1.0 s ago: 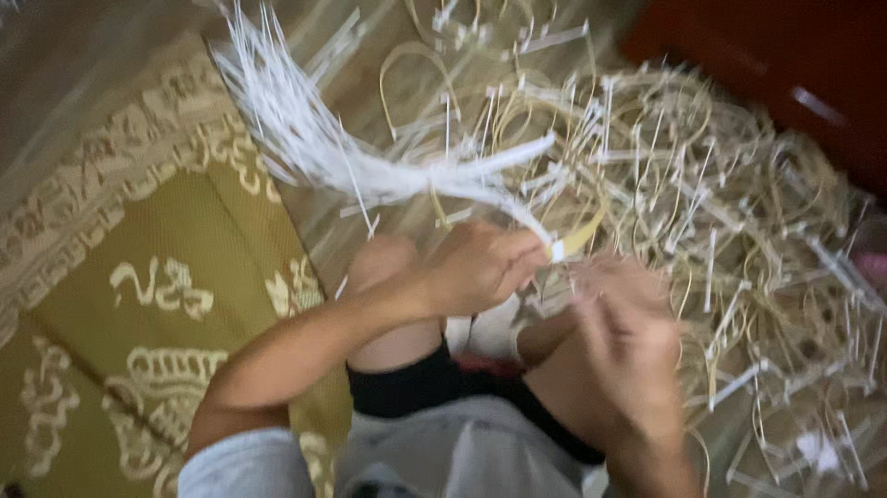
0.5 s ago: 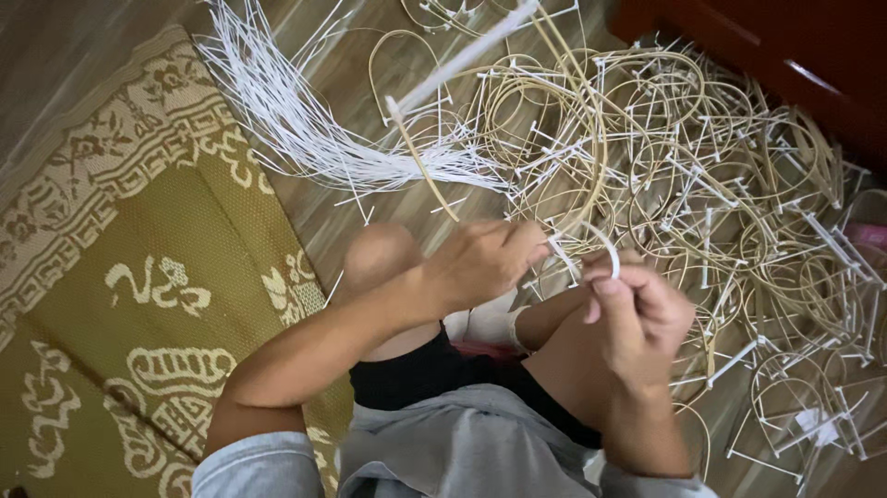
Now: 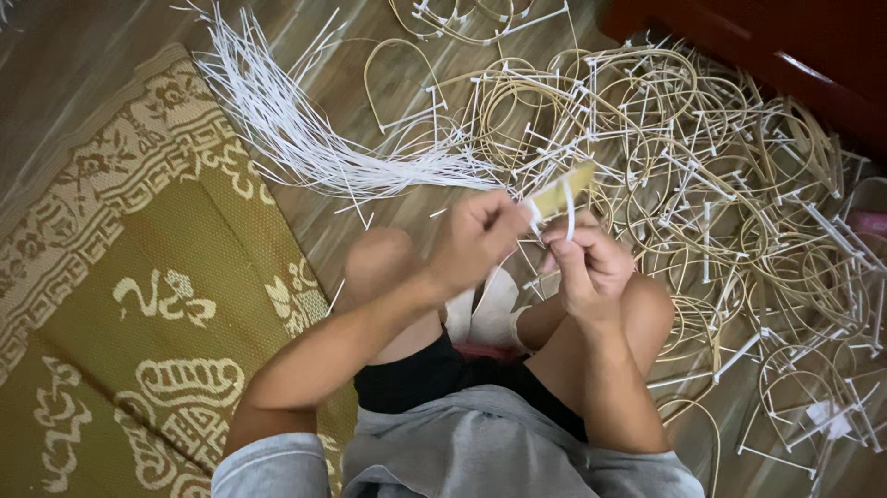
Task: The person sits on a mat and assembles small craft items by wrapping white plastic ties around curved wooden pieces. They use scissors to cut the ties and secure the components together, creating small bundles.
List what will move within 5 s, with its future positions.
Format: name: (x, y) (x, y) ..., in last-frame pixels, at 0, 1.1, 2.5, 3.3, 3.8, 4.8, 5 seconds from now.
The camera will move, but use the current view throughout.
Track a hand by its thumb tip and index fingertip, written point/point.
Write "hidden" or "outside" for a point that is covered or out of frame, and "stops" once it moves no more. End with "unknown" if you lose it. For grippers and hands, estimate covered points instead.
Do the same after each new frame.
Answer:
curved wooden hoop bundle with white crossbars: (557, 194) (564, 231) (582, 195) (513, 159) (569, 292) (566, 311) (563, 292)
long white plastic tie: (570, 214) (542, 249) (637, 158) (493, 261) (531, 368) (527, 341) (533, 328)
left hand: (524, 214)/(518, 232) (533, 255)/(536, 270) (536, 220)/(537, 238) (473, 147)/(460, 183) (533, 302)/(511, 318) (518, 312)/(506, 337) (511, 299)/(497, 321)
right hand: (563, 241)/(553, 242) (535, 261)/(532, 263) (597, 280)/(599, 287) (556, 428)/(527, 409) (522, 328)/(512, 326) (499, 239)/(492, 239) (495, 209)/(493, 209)

